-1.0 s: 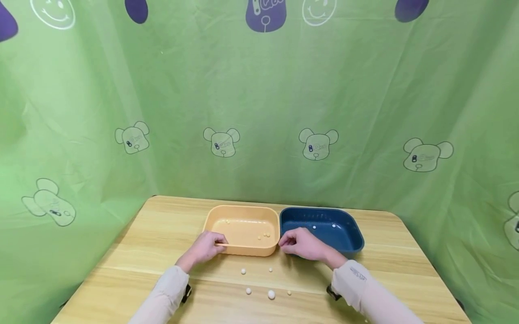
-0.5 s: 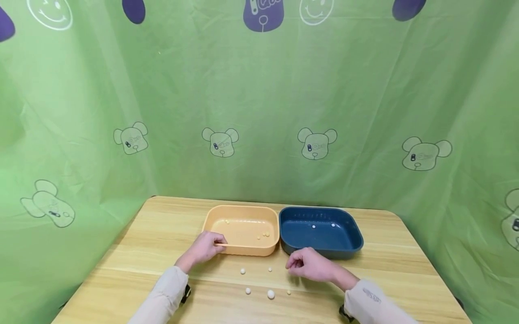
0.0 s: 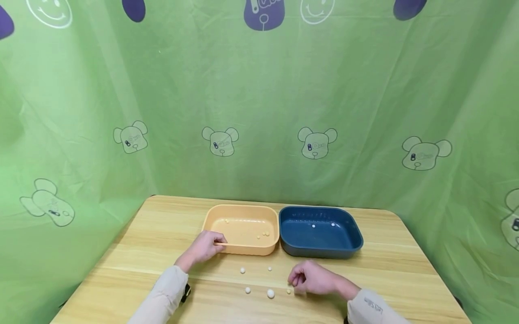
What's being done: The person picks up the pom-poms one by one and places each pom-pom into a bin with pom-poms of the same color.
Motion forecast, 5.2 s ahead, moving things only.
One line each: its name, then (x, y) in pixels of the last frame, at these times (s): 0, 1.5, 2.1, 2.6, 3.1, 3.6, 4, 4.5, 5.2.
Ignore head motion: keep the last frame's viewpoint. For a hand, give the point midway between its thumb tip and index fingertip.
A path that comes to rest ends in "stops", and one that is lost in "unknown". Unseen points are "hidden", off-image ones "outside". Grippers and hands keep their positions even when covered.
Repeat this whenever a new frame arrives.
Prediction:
small yellow pom-pom: (289, 291) (289, 292) (290, 284) (288, 273) (285, 259) (281, 247) (276, 239) (268, 234) (263, 233)
right hand: (304, 285) (301, 292) (302, 284) (301, 273) (296, 259) (292, 246) (287, 239) (281, 234) (276, 232)

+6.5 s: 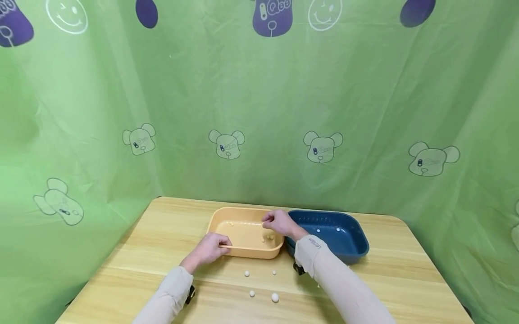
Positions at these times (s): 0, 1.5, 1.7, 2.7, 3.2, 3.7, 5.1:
left hand: (244, 249) (254, 243) (257, 248) (259, 269) (261, 271) (261, 273) (269, 271)
right hand: (275, 222) (312, 230) (323, 236) (356, 252) stops

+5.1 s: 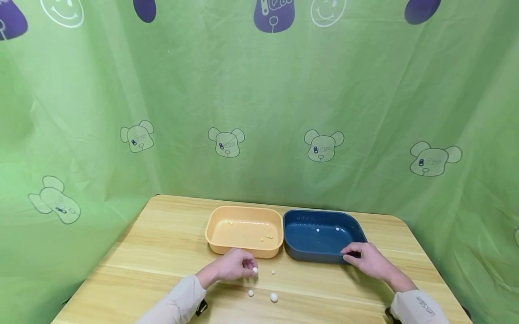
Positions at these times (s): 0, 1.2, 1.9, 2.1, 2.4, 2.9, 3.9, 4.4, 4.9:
white pom-pom: (255, 270) (270, 244) (281, 241) (285, 240) (288, 239) (292, 237) (296, 233) (295, 231) (296, 227)
left hand: (268, 271) (284, 246) (294, 243) (298, 241) (302, 240) (306, 238) (308, 234) (309, 232) (309, 228)

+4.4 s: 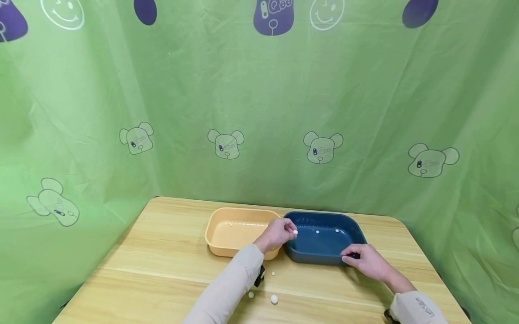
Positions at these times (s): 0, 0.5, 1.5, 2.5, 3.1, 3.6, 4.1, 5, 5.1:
white pom-pom: (295, 232) (296, 229) (299, 244) stops
left hand: (308, 234) (308, 230) (307, 226) (282, 269) (267, 288) (264, 291) stops

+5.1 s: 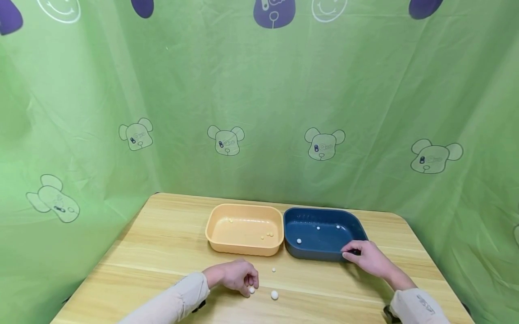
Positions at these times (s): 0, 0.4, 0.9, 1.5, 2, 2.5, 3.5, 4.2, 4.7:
white pom-pom: (251, 290) (252, 289) (251, 290) (255, 288) (260, 282) (264, 278) (267, 267) (272, 259) (275, 254)
left hand: (265, 290) (265, 290) (264, 291) (268, 288) (273, 285) (276, 279) (280, 269) (285, 261) (288, 256)

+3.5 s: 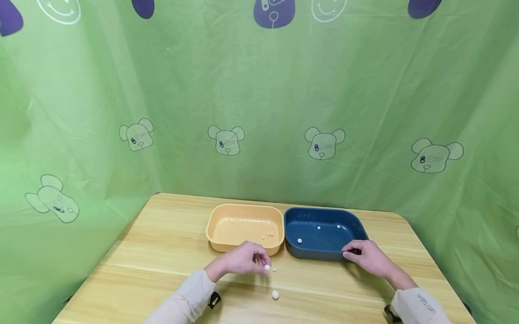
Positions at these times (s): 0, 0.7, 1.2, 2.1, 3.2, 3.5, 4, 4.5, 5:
white pom-pom: (268, 267) (273, 259) (276, 254) (282, 249) (289, 240) (291, 238) (298, 234) (302, 230) (304, 226)
left hand: (280, 269) (286, 261) (289, 256) (296, 251) (303, 241) (305, 239) (312, 236) (316, 232) (318, 228)

